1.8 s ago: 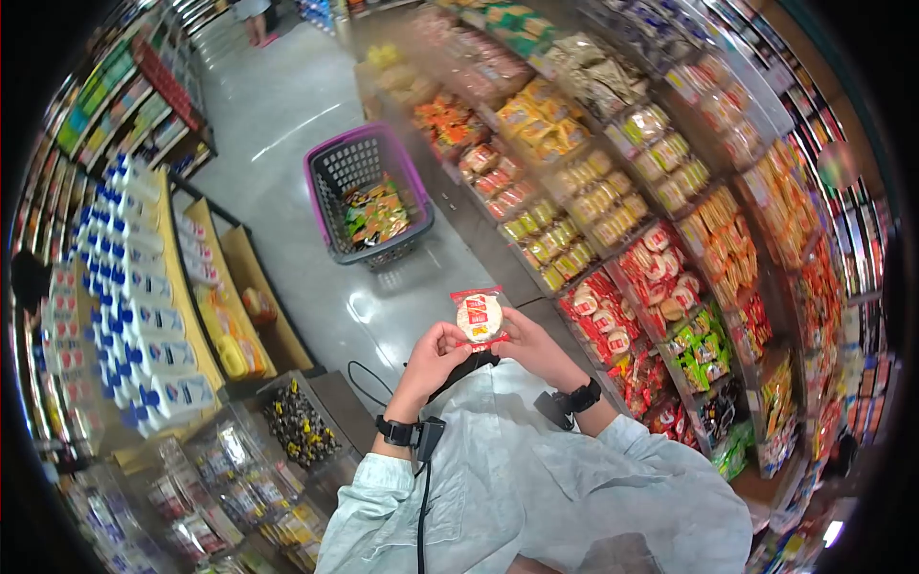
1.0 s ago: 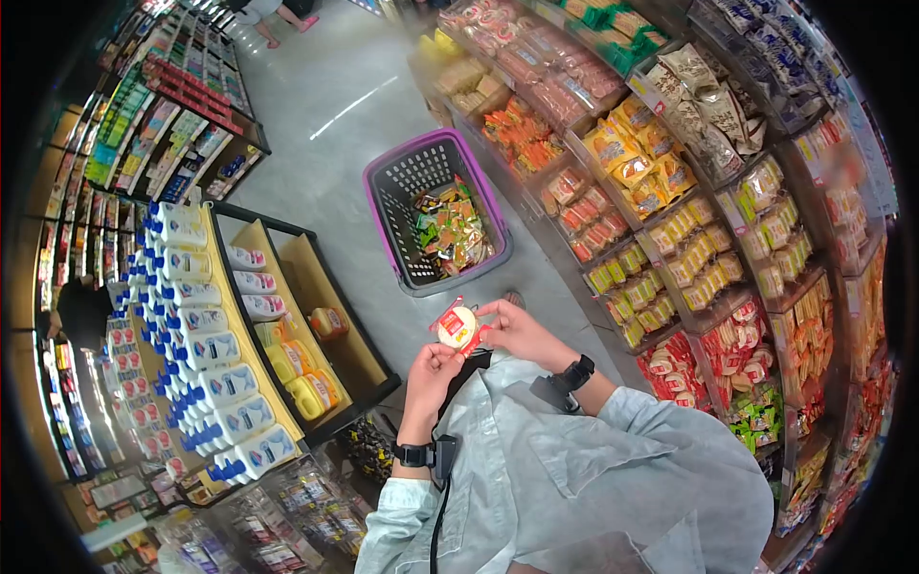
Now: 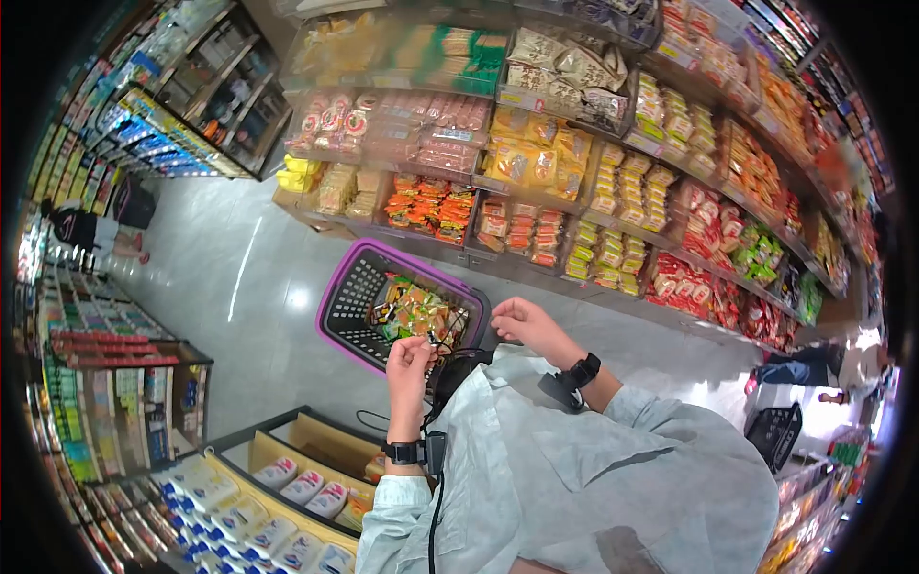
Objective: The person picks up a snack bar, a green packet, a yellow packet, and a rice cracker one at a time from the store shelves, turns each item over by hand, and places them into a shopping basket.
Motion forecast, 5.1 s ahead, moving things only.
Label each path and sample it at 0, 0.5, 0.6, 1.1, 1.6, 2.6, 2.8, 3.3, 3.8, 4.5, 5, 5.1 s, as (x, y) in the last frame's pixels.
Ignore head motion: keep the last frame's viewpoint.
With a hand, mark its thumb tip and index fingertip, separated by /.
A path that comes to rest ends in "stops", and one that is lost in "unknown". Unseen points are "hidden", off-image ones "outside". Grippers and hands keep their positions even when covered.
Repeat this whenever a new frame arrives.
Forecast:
round rice cracker in red and clear wrapper: (463, 342) (433, 344) (433, 344) hidden hidden hidden hidden hidden hidden hidden hidden hidden
round rice cracker in red and clear wrapper: hidden hidden hidden hidden hidden hidden hidden hidden hidden (758, 271) (739, 326) (739, 333)
left hand: (424, 344)/(423, 340) (446, 373)/(449, 373) (455, 376)/(457, 377) (513, 407)/(514, 407) (623, 444)/(620, 445) (696, 345)/(692, 346) (690, 325)/(685, 326) (737, 278)/(729, 269) (733, 271)/(721, 255) (753, 284)/(746, 275) (732, 324)/(731, 316) (730, 314)/(729, 303)
right hand: (495, 321)/(494, 317) (523, 410)/(523, 404) (527, 418)/(527, 413) (586, 453)/(584, 446) (660, 473)/(656, 467) (730, 376)/(726, 374) (735, 351)/(731, 349) (757, 275)/(752, 268) (749, 270)/(736, 266) (768, 283)/(759, 278) (745, 344)/(745, 340) (744, 352)/(746, 347)

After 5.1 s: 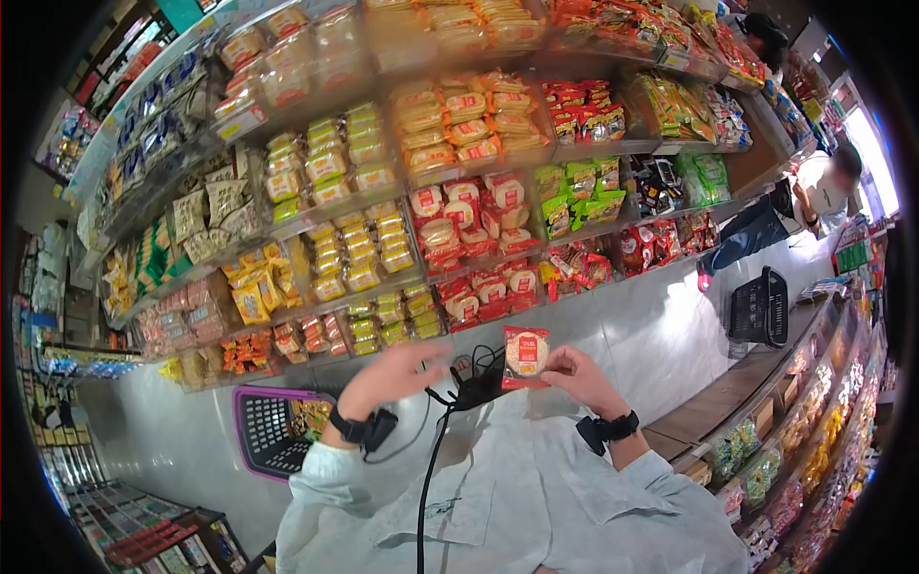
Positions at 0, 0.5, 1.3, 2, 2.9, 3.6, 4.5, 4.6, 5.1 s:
round rice cracker in red and clear wrapper: (526, 356) (537, 423) (458, 517) (333, 554) hidden hidden hidden hidden hidden
left hand: (448, 374)/(456, 351) (531, 437)/(533, 400) (465, 531)/(438, 507) (339, 560)/(333, 556) (258, 523)/(254, 515) (272, 538)/(272, 531) outside outside outside
right hand: (544, 376)/(548, 366) (557, 442)/(560, 431) (480, 515)/(478, 508) (348, 563)/(345, 556) (246, 499)/(245, 495) (267, 520)/(266, 513) (387, 560)/(388, 549) (410, 557)/(408, 546) (530, 525)/(527, 514)

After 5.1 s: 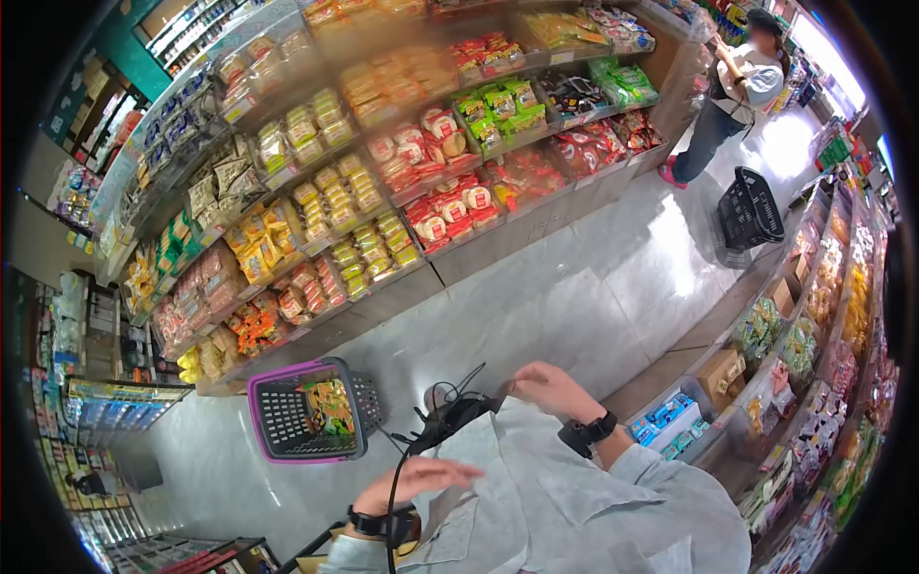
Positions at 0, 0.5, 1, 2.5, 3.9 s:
round rice cracker in red and clear wrapper: hidden hidden hidden (393, 141) (514, 227)
left hand: (453, 481)/(468, 487) (335, 224)/(338, 226) (453, 220)/(458, 222) (387, 150)/(376, 148) (512, 243)/(507, 229)
right hand: (522, 384)/(519, 377) (531, 299)/(529, 296) (469, 212)/(469, 212) (415, 141)/(414, 140) (518, 225)/(513, 213)

